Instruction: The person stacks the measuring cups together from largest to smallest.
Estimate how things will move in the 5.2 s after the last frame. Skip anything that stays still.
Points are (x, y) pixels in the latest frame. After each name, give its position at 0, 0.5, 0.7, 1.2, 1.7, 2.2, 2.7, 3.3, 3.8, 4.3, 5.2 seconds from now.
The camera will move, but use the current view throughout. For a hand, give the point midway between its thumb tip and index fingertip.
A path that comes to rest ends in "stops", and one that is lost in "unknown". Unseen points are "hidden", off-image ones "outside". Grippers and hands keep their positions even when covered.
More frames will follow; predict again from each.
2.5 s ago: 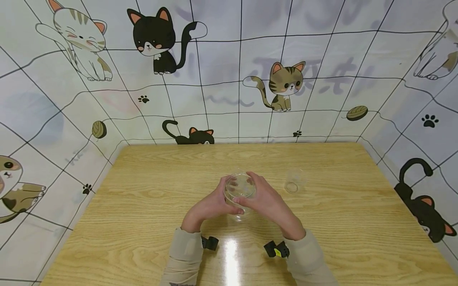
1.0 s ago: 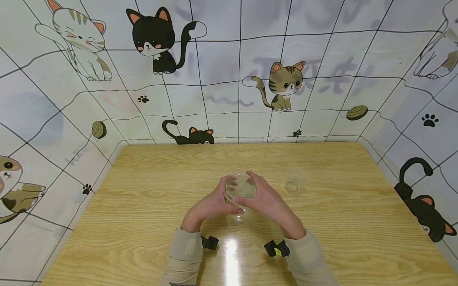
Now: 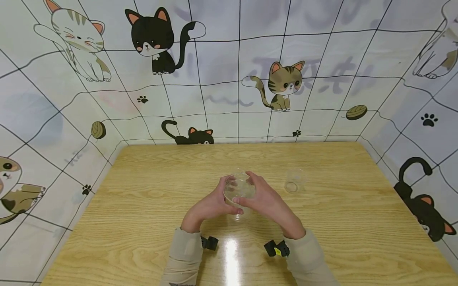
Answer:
right hand: (244, 184) (244, 184) (243, 184) (241, 184) (245, 179) (259, 172) (274, 166) (288, 163) (295, 162) (297, 166) (295, 171)

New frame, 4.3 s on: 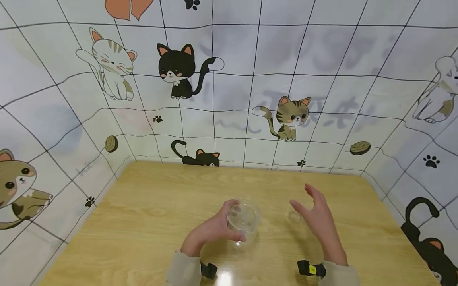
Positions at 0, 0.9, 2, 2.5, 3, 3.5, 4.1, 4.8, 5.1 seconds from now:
small clear plastic measuring cup: (298, 212) (298, 212) (301, 207) (302, 206) (301, 207) (302, 207) (300, 206) (296, 204) (295, 203)
right hand: (302, 192) (300, 197) (304, 202) (306, 203) (306, 203) (306, 204) (306, 201) (300, 198) (299, 196)

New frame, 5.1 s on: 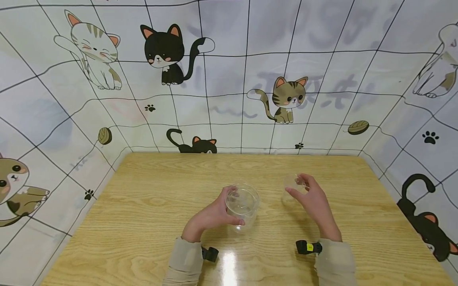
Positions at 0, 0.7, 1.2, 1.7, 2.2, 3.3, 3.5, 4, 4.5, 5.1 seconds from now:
small clear plastic measuring cup: (293, 189) (291, 187) (289, 186) (285, 184) (281, 183) (270, 184) (267, 184) (261, 186) (256, 188) (251, 189)
right hand: (297, 181) (295, 179) (292, 178) (289, 177) (283, 177) (271, 180) (269, 181) (262, 184) (258, 185) (254, 187)

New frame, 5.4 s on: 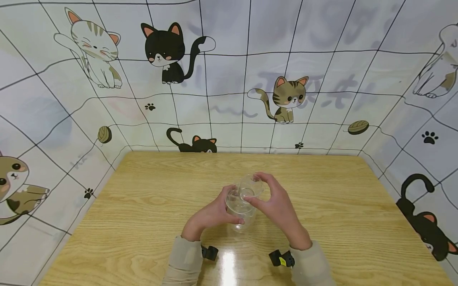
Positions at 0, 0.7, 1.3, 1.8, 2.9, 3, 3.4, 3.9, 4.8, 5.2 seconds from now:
small clear plastic measuring cup: (250, 189) (249, 190) (248, 191) (246, 192) (244, 192) (243, 192) (243, 194) stops
right hand: (253, 187) (251, 187) (250, 188) (249, 188) (245, 191) stops

